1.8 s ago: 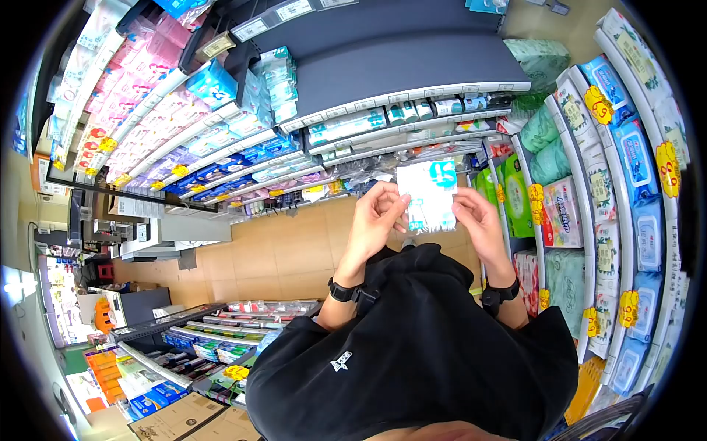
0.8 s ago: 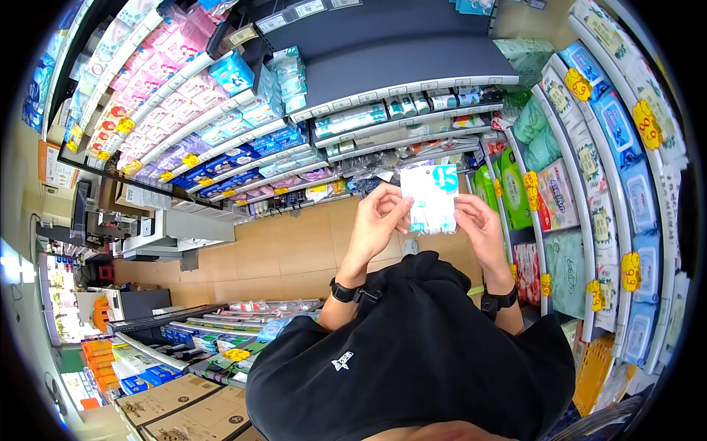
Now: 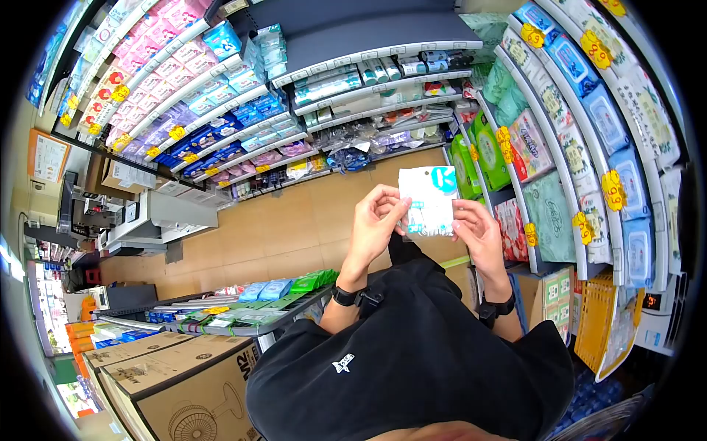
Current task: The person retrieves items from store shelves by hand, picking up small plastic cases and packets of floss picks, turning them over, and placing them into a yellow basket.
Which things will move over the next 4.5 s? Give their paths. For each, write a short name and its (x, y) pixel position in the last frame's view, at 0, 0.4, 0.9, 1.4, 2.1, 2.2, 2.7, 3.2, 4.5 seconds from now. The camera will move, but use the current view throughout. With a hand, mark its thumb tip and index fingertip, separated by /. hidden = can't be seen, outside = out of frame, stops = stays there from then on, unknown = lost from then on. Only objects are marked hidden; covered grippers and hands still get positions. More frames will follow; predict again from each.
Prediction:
white and teal floss pick packet: (429, 201) (456, 232) (509, 251) (588, 284) (622, 331) (625, 332) (635, 319) (641, 293) (639, 291)
left hand: (409, 201)/(405, 199) (436, 228)/(432, 225) (492, 242)/(487, 238) (574, 273)/(569, 269) (614, 321)/(616, 314) (618, 322)/(619, 315) (622, 317)/(624, 307) (621, 315)/(622, 307) (619, 316)/(618, 311)
right hand: (455, 223)/(454, 203) (476, 255)/(479, 233) (515, 273)/(521, 254) (577, 304)/(583, 289) (604, 345)/(610, 338) (607, 345)/(613, 339) (623, 334)/(629, 329) (636, 303)/(640, 301) (636, 299)/(636, 293)

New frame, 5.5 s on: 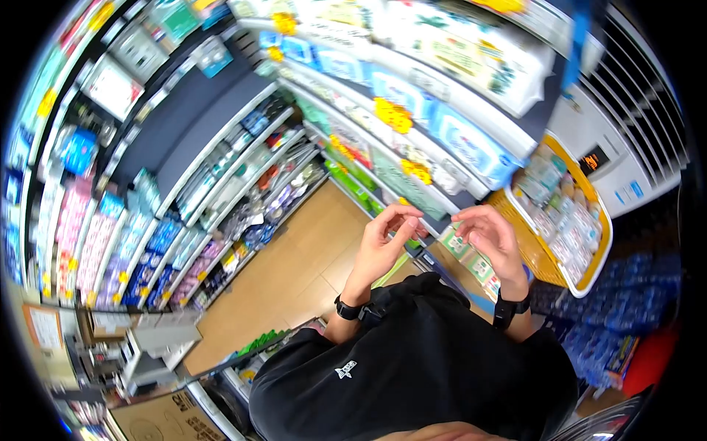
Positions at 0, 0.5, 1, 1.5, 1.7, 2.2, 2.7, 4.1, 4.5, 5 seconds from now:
left hand: (415, 222)/(421, 214) (243, 269)/(248, 262) (193, 299)/(198, 294) (179, 288)/(184, 284) (169, 276)/(173, 272) (151, 228)/(155, 225) (148, 214)/(151, 213) (149, 181)/(137, 184) (148, 182)/(140, 188) (150, 186)/(141, 191)
right hand: (472, 237)/(461, 218) (279, 265)/(268, 253) (204, 299)/(198, 290) (182, 279)/(179, 274) (169, 260)/(166, 256) (158, 206)/(157, 204) (157, 193)/(155, 193) (148, 185)/(147, 187) stops

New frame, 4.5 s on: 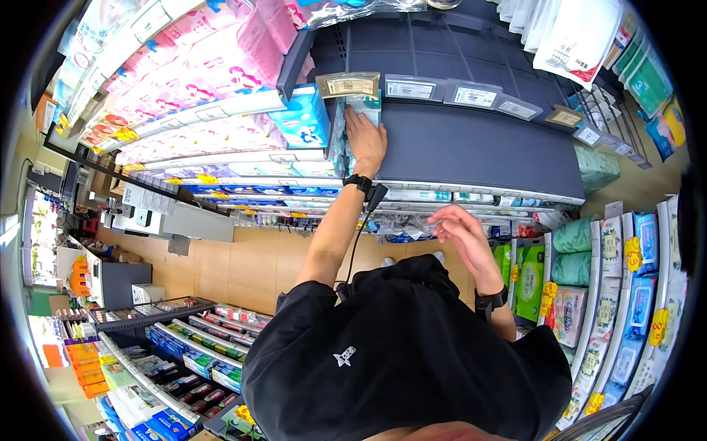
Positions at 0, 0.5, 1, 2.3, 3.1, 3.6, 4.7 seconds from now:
white and teal floss pick packet: (365, 110) (365, 117) (385, 139) (423, 199) (425, 200) (429, 213) (424, 203)
left hand: (382, 124)/(361, 115) (381, 134)/(359, 124) (403, 157)/(369, 136) (400, 210)/(389, 184) (404, 215)/(403, 195) (429, 231)/(425, 203) (399, 208)/(401, 196)
right hand: (446, 222)/(437, 218) (439, 218)/(431, 215) (441, 211)/(433, 208) (448, 211)/(445, 205) (448, 215)/(452, 200) (430, 235)/(434, 206) (454, 213)/(452, 197)

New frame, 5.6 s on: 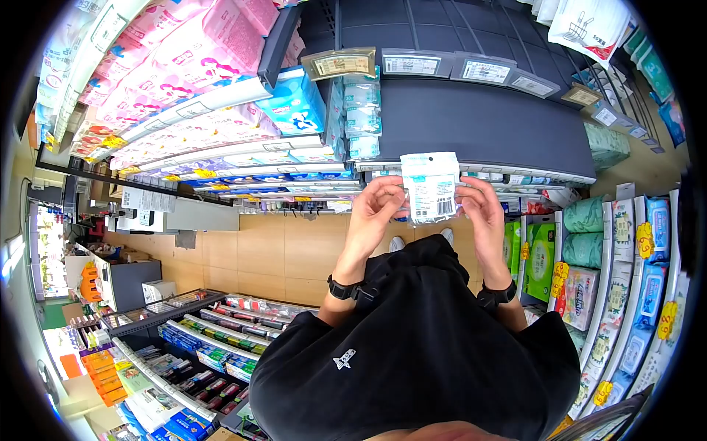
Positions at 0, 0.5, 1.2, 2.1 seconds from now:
white and teal floss pick packet: (431, 189) (430, 188) (424, 192) (420, 202)
left hand: (401, 195)/(402, 180) (402, 197)/(402, 182) (412, 201)/(409, 186) (419, 211)/(408, 186)
right hand: (464, 200)/(463, 180) (463, 200)/(462, 182) (439, 214)/(445, 185) (432, 232)/(431, 201)

